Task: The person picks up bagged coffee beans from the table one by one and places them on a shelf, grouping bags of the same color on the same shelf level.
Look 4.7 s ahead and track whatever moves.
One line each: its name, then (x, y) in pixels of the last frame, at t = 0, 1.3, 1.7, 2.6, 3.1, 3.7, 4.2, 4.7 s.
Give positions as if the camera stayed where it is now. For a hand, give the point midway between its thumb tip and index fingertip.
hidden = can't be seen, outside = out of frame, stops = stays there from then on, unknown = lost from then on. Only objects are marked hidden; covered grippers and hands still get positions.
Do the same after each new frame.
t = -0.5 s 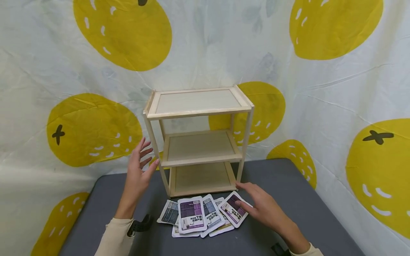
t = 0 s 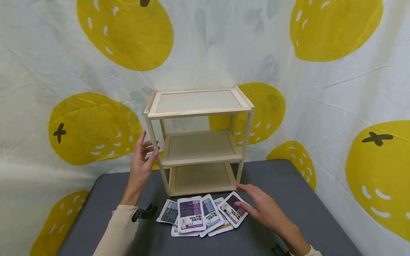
purple and white coffee bag: (234, 209) (234, 209) (234, 208) (232, 210) (230, 206) (227, 204) stops
right hand: (240, 196) (239, 198) (240, 201) (241, 207) (236, 194) (235, 199) stops

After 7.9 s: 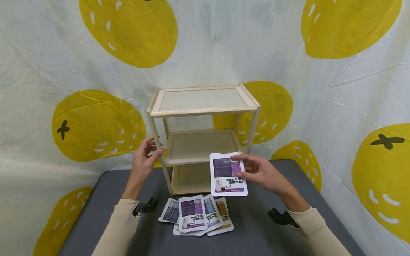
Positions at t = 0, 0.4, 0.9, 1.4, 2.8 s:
purple and white coffee bag: (228, 174) (228, 166) (228, 157) (226, 147) hidden
right hand: (239, 168) (240, 161) (242, 152) (241, 141) unknown

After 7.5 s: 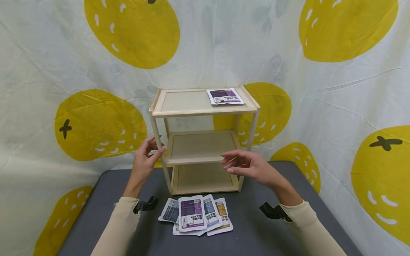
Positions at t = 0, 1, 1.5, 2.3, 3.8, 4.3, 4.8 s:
right hand: (230, 165) (210, 189) (205, 197) (201, 205) (196, 210) (198, 208) (200, 206)

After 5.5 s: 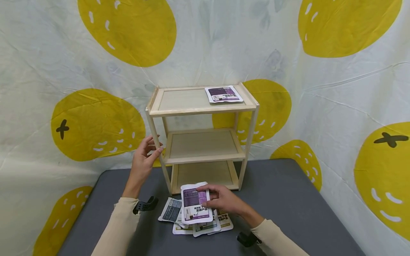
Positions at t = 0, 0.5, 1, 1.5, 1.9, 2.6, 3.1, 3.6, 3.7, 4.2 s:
purple and white coffee bag: (196, 203) (197, 200) (197, 195) (198, 188) (198, 180) (200, 159) (200, 146) (198, 130) (198, 128) hidden
right hand: (203, 199) (204, 195) (206, 191) (207, 183) (207, 176) (210, 154) (211, 141) (210, 125) (210, 121) unknown

